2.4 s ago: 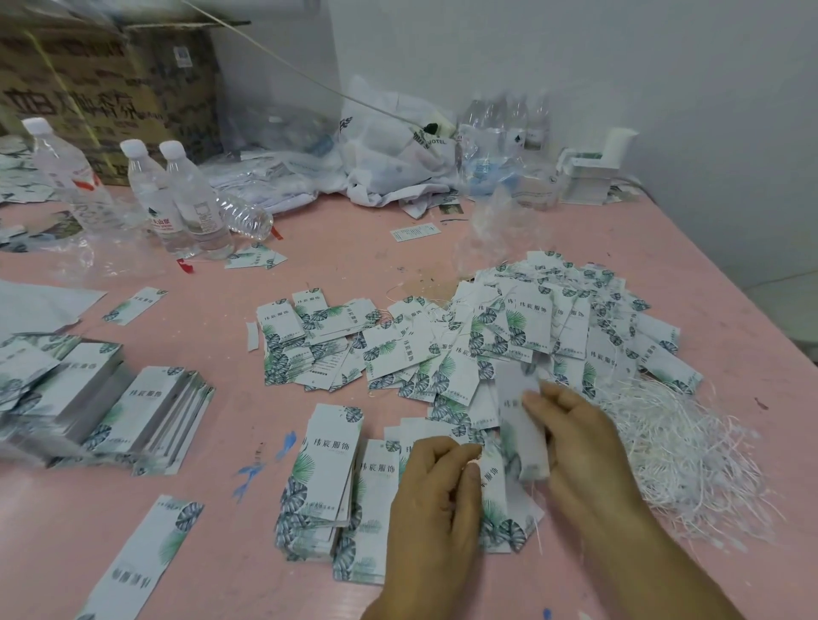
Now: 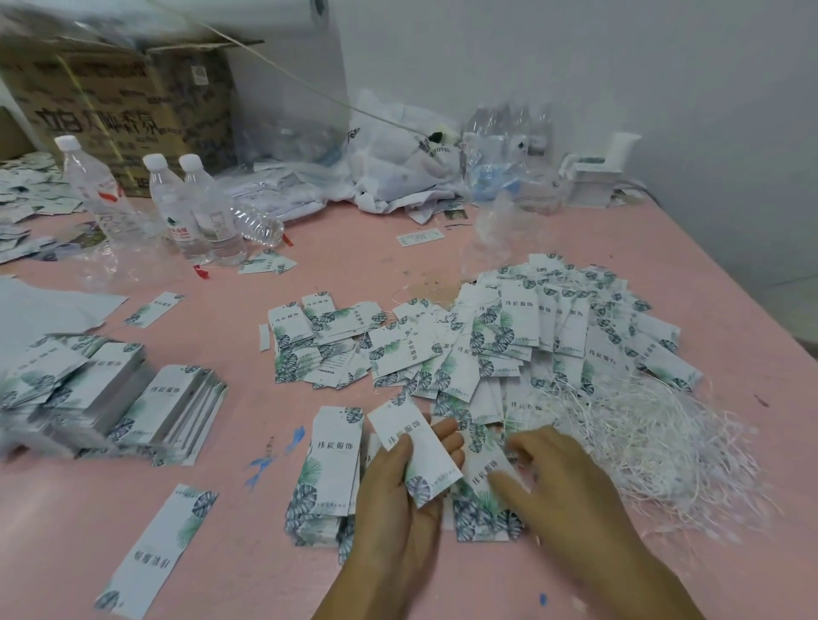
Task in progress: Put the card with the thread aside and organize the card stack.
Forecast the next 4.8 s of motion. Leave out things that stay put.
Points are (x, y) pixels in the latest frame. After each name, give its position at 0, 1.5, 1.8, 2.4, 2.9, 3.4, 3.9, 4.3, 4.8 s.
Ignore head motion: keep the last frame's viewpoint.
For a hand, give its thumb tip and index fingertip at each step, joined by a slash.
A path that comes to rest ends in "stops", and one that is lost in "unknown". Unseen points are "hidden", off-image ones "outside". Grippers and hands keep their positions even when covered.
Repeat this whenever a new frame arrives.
white leaf-print card: hidden (442, 465) (439, 465) (446, 474) (426, 461) (410, 452) (427, 461) (458, 480) (478, 500)
white leaf-print card: hidden hidden hidden hidden hidden hidden hidden (419, 445) (438, 454)
white thread: hidden (528, 437) (589, 424) (488, 471) (478, 476) (528, 450) (560, 436) (577, 426) (504, 447)

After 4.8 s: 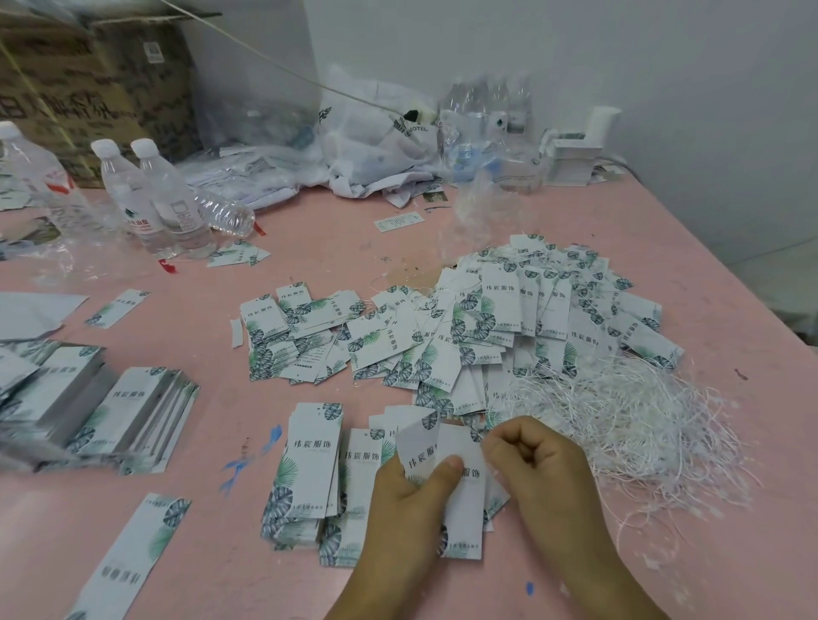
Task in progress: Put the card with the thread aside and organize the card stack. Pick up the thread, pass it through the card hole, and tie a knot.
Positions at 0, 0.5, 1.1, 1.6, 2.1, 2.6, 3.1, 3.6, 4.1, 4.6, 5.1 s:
white leaf-print card: (461, 492) (470, 502) (496, 525) (487, 525) (459, 533) (443, 497) (481, 533) (517, 572) (504, 547) (491, 522) (501, 535)
white leaf-print card: (419, 447) (436, 461) (424, 459) (429, 469) (426, 466) (372, 436) (398, 444) (415, 448) (424, 451) (461, 471) (463, 478)
white thread: (486, 437) (485, 446) (479, 464) (498, 472) (479, 470) (467, 435) (450, 453) (457, 455) (459, 452) (472, 444) (470, 446)
left hand: (461, 461)/(468, 450) (484, 462)/(481, 439) (475, 472)/(461, 437) (479, 478)/(466, 438) (474, 473)/(467, 439) (419, 432)/(407, 415) (449, 441)/(434, 424) (456, 454)/(449, 428) (450, 448)/(453, 433) (448, 450)/(479, 443) (470, 456)/(470, 445)
right hand: (478, 442)/(479, 452) (482, 451)/(483, 461) (475, 472)/(483, 480) (488, 478)/(493, 487) (481, 476)/(480, 483) (522, 423)/(511, 421) (450, 462)/(458, 460) (455, 461)/(458, 468) (459, 463)/(465, 468) (469, 458)/(470, 455) (469, 462)/(467, 458)

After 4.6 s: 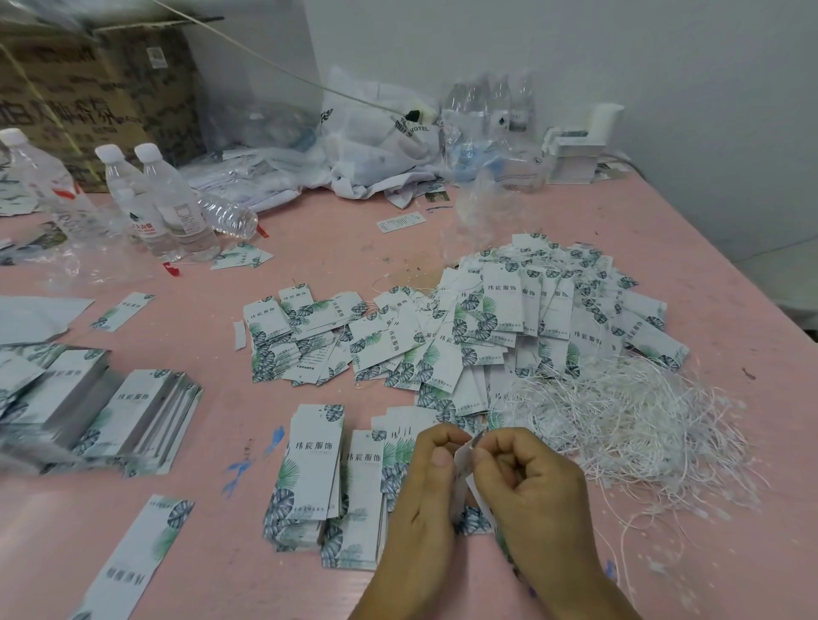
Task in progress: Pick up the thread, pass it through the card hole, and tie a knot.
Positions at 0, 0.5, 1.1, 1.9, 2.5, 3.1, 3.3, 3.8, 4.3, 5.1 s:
white leaf-print card: (492, 524) (502, 537) (463, 476) (479, 477) (479, 484) (492, 500) stops
white thread: (473, 446) (471, 448) (426, 431) (487, 436) (479, 450) (474, 460) (472, 456) (472, 462) stops
left hand: (448, 452)/(479, 444) (470, 457)/(472, 447) (393, 422)/(403, 428) (457, 444)/(459, 461) (466, 467)/(470, 453) (466, 458)/(472, 468) (463, 456)/(468, 470) (469, 462)/(465, 468) (468, 468)/(463, 464) (475, 468)/(476, 457)
right hand: (470, 460)/(471, 457) (469, 464)/(467, 460) (511, 436)/(499, 430) (507, 435)/(489, 426) (493, 453)/(482, 437) (480, 457)/(476, 450) (475, 460)/(473, 452) (472, 464)/(473, 457) (475, 470)/(466, 451) (473, 461)/(471, 453)

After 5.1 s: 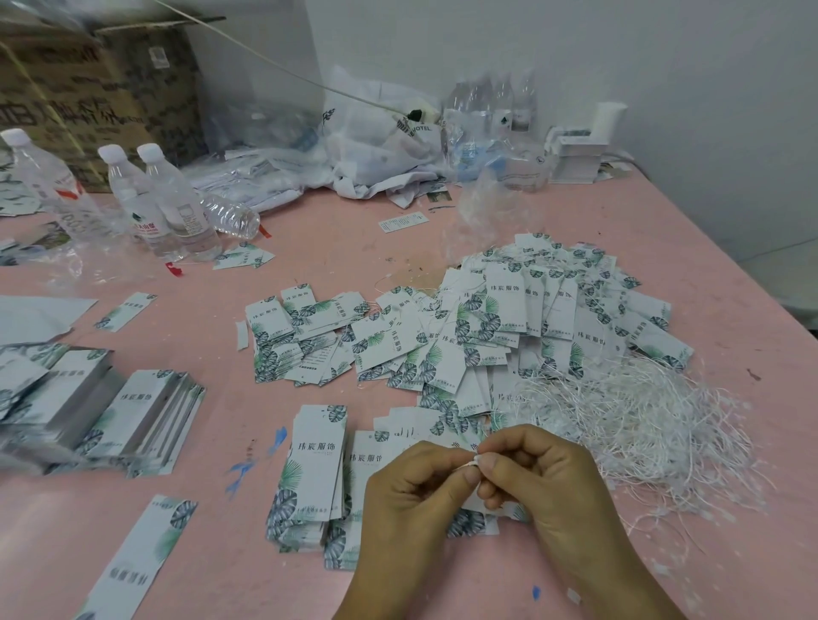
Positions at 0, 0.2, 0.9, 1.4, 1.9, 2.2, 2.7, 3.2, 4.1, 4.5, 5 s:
white leaf-print card: (496, 505) (496, 505) (496, 504) (494, 506) (494, 510) (493, 511) (492, 512) (483, 505) (448, 487) (439, 525) (477, 483)
white leaf-print card: hidden hidden hidden hidden hidden hidden hidden hidden (457, 491) (475, 531) hidden
white thread: (470, 463) (471, 460) (479, 463) (474, 463) (477, 468) (476, 470) (473, 468) (459, 457) (405, 445) (402, 440) hidden
left hand: (479, 470)/(479, 458) (473, 468)/(479, 457) (475, 465)/(490, 463) (474, 469)/(488, 466) (479, 474)/(483, 464) (478, 477)/(481, 471) (474, 471)/(470, 469) (454, 456)/(462, 453) (403, 419)/(404, 432) (403, 412)/(403, 412) (480, 462)/(478, 460)
right hand: (477, 463)/(475, 454) (478, 463)/(476, 456) (479, 460)/(477, 442) (477, 466)/(472, 448) (477, 472)/(471, 459) (478, 475)/(471, 464) (473, 473)/(465, 459) (478, 475)/(457, 453) (445, 508)/(433, 443) (432, 532)/(453, 508) (461, 461)/(452, 445)

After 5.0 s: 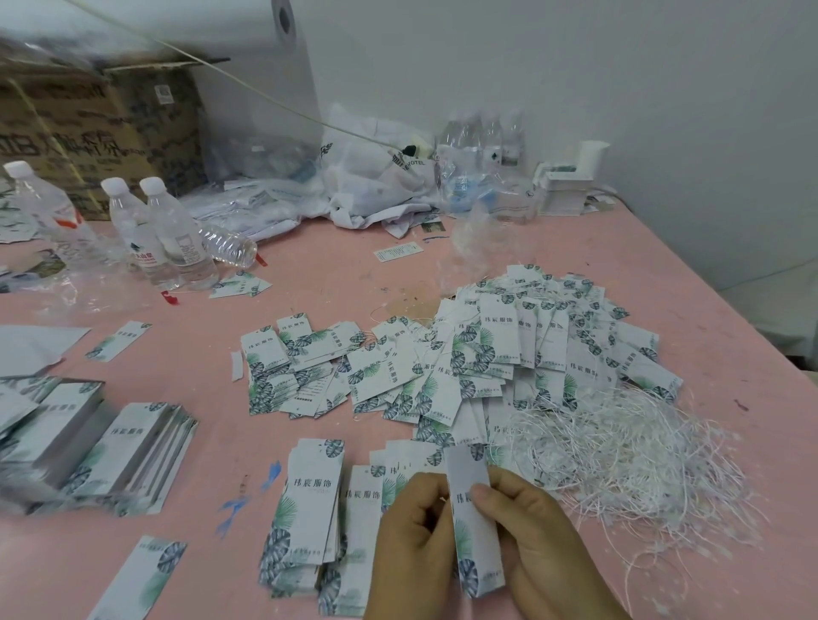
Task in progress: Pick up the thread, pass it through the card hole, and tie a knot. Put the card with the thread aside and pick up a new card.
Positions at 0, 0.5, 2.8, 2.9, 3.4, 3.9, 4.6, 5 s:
white leaf-print card: (474, 519) (516, 416) (500, 316) stops
white leaf-print card: (313, 496) (313, 496) hidden hidden hidden hidden (439, 544) (442, 553)
white thread: hidden hidden hidden hidden hidden hidden (510, 470) (463, 504)
left hand: (478, 499)/(475, 496) (460, 500)/(481, 489) unknown
right hand: (459, 498)/(450, 481) (511, 383)/(506, 381) unknown

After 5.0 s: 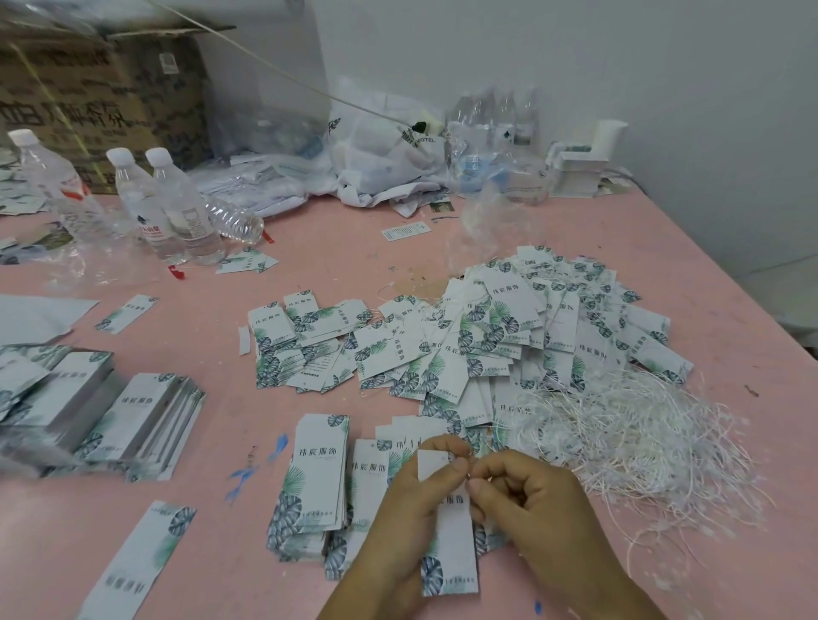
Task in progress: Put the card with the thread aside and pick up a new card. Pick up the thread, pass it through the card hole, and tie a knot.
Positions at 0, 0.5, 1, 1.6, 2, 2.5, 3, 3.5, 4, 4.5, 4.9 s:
white leaf-print card: hidden hidden hidden hidden hidden (442, 478) (450, 503) (442, 493) (435, 488) (407, 480) (435, 488)
white leaf-print card: (447, 524) (430, 511) (424, 510) (448, 518) (459, 501) (465, 493) (475, 495) (490, 524) (487, 529) (474, 513) (500, 545)
white thread: (469, 478) (477, 479) (558, 464) (581, 444) (488, 464) (483, 456) (494, 457) (487, 468) (475, 474) (487, 441) (462, 469)
left hand: (480, 467)/(473, 452) (450, 456)/(436, 437) (448, 452)/(430, 437) (453, 476)/(453, 440) (452, 467)/(469, 438) (470, 474)/(475, 448) (492, 476)/(492, 443) (485, 486)/(483, 472) (470, 471)/(463, 460) (443, 453)/(428, 443) (464, 466)/(454, 452)
right hand: (467, 487)/(463, 490) (511, 501)/(498, 503) (574, 429)/(551, 411) (581, 413)/(585, 402) (489, 463)/(485, 448) (479, 466)/(477, 459) (487, 475)/(489, 477) (475, 486)/(480, 485) (471, 483)/(478, 489) (559, 446)/(548, 413) (465, 474)/(461, 459)

